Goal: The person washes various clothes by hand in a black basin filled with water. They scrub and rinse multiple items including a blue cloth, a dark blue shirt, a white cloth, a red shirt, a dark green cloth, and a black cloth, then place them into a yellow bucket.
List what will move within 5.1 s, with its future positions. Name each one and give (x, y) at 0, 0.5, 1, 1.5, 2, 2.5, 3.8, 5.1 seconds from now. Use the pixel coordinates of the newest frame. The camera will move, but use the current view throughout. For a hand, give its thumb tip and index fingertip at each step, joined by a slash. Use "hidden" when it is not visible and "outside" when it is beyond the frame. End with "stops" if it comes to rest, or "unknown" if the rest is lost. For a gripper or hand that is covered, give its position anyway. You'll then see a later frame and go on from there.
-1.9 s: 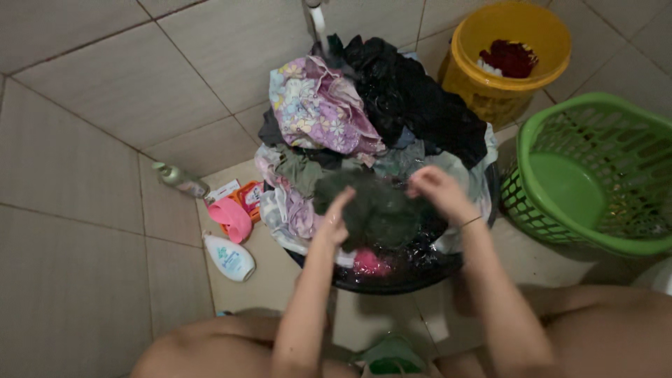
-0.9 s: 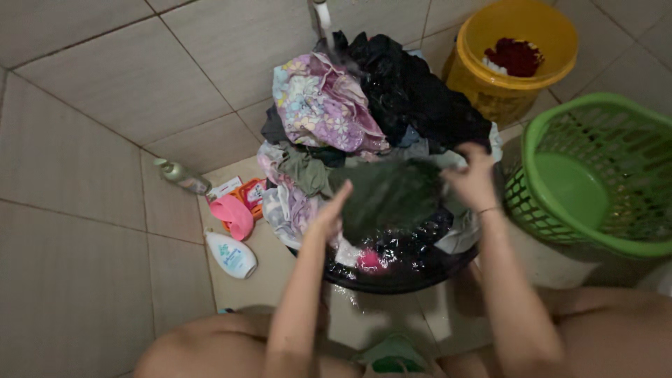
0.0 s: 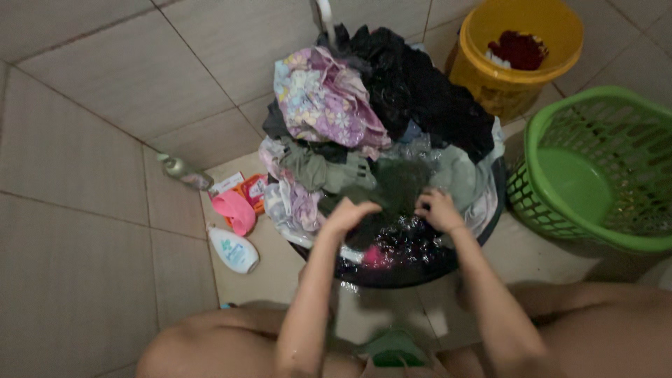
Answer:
dark green cloth: (388, 200) (382, 200) (363, 198) (396, 195) (401, 202) (400, 189) (379, 181) (468, 174)
left hand: (377, 207)/(373, 201) (350, 197)/(346, 210) (376, 195)/(382, 193) (338, 187)/(318, 196) (393, 229)/(378, 195) (389, 221)/(372, 183) (356, 172)/(373, 162) (391, 159)/(402, 173)
right hand: (416, 210)/(417, 197) (431, 180)/(432, 165) (411, 207)/(411, 202) (457, 155)/(466, 141) (386, 215)/(399, 195) (388, 194)/(390, 188) (418, 169)/(391, 175) (525, 172)/(504, 161)

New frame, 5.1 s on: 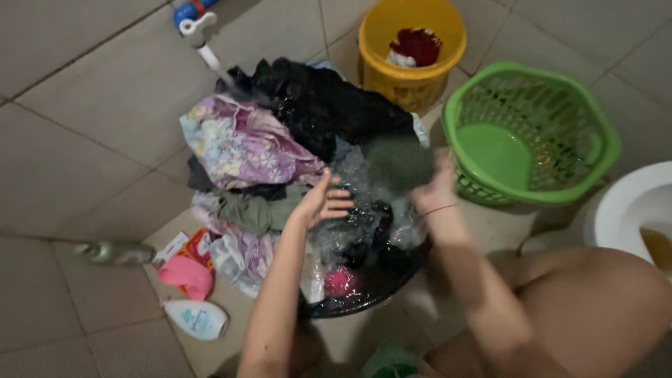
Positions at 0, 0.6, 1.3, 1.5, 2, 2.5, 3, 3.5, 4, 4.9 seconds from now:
dark green cloth: (399, 168) (495, 142) stops
gray cloth: (352, 178) (336, 181) (315, 198) (327, 183) (286, 204) (279, 206) stops
black cloth: hidden hidden (341, 228) (341, 228) (339, 230) (339, 212) (350, 206) (352, 208) (350, 225) (344, 207)
left hand: (325, 172)/(341, 182) (346, 244)/(345, 238) (316, 206)/(315, 191) (307, 205)/(305, 197) (261, 229)/(248, 223) (312, 209)/(316, 207) (339, 213)/(309, 193) (302, 216)/(305, 210) (334, 239)/(330, 224) (339, 238)/(327, 219)
right hand: (447, 154)/(427, 148) (337, 192)/(344, 183) (330, 231)/(333, 234) (362, 184)/(363, 178) (336, 209)/(342, 209) (349, 167)/(352, 162) (326, 233)/(315, 218) (325, 226)/(317, 217) (346, 220)/(348, 211) (357, 204)/(364, 193)

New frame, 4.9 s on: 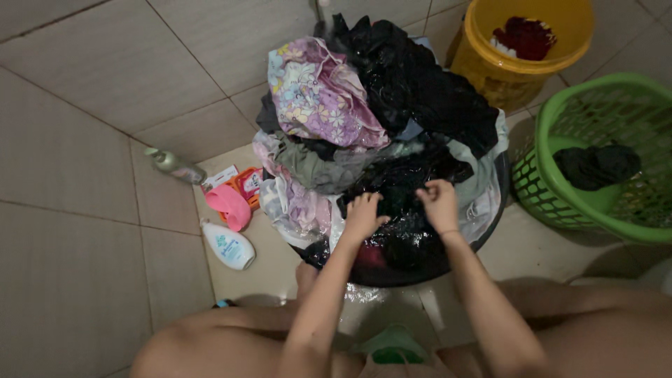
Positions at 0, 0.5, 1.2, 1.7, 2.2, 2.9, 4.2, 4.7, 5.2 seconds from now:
black cloth: (404, 189) (398, 191) (398, 191) (401, 213) (394, 184) (397, 203) (400, 204) (395, 211) (391, 208)
left hand: (388, 218)/(381, 196) (429, 205)/(441, 205) (491, 204)/(497, 191) (400, 179)/(397, 171) (393, 206)/(391, 196) (400, 204)/(390, 190) (377, 180)/(389, 179) (347, 153)/(356, 148) (365, 227)/(372, 217)
right hand: (417, 190)/(427, 181) (464, 199)/(458, 190) (498, 209)/(496, 202) (409, 211)/(416, 188) (405, 220)/(415, 204) (396, 196)/(405, 186) (431, 174)/(407, 173) (416, 219)/(433, 213) (406, 231)/(411, 214)

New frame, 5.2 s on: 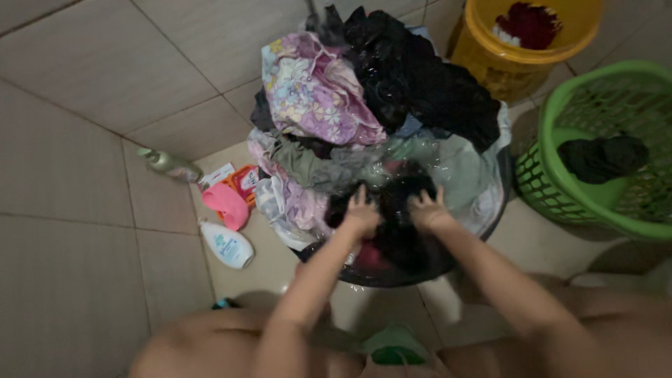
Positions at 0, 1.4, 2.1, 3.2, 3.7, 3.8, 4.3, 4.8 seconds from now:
black cloth: (394, 210) (395, 206) (398, 205) (385, 191) (386, 192) (392, 200) (475, 160) (606, 177)
left hand: (367, 230)/(374, 219) (394, 225)/(380, 186) (400, 215)/(376, 167) (356, 160)/(378, 162) (408, 172)/(398, 174) (413, 188)/(407, 180) (433, 135)/(434, 153) (374, 179)/(370, 171)
right hand: (410, 233)/(414, 216) (389, 201)/(398, 187) (391, 183)/(388, 164) (386, 186)/(401, 165) (344, 227)/(342, 217) (349, 233)/(341, 222) (540, 158)/(520, 143) (440, 179)/(443, 175)

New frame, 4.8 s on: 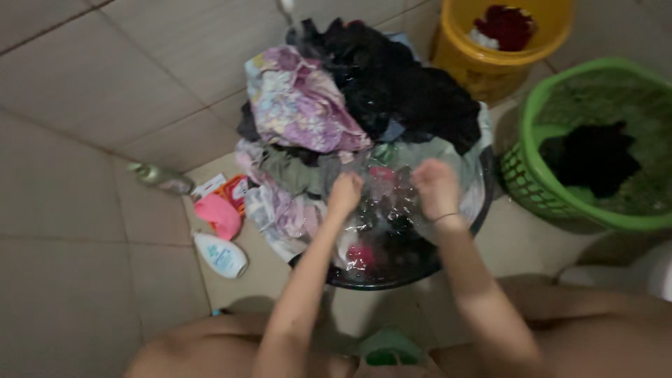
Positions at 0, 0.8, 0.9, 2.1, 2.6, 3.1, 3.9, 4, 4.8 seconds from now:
small black garment: (399, 226) (383, 226) (386, 232) (381, 195) stops
white cloth: (345, 244) (345, 244) (345, 244) (344, 248) (333, 205) (438, 158) (379, 194) (369, 194) (382, 132)
left hand: (360, 179)/(355, 171) (372, 207)/(371, 197) (378, 229)/(378, 206) (349, 222)/(358, 211) (324, 214)/(326, 187) (368, 189)/(356, 162) (365, 196)/(365, 197) (363, 186)/(366, 189) (379, 89)/(366, 93)
right hand: (423, 175)/(425, 171) (378, 223)/(386, 218) (376, 210)/(379, 211) (369, 230)/(371, 218) (345, 183)/(342, 188) (520, 128)/(502, 154) (376, 216)/(368, 189) (362, 217)/(365, 188) (396, 142)/(410, 111)

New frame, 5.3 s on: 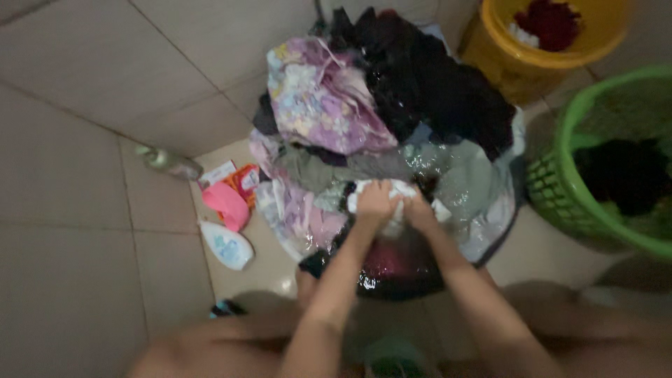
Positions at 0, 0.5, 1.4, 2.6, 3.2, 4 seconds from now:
white cloth: (397, 200) (398, 200) (452, 180) (396, 198) (411, 216) (446, 221)
left hand: (401, 197)/(389, 188) (384, 190)/(380, 185) (357, 169)/(358, 160) (392, 207)/(384, 202) (491, 237)/(483, 229) (498, 276)/(508, 258)
right hand: (401, 199)/(402, 194) (419, 185)/(416, 183) (549, 117)/(543, 121) (400, 206)/(406, 185) (398, 185)/(397, 169) (441, 168)/(426, 157)

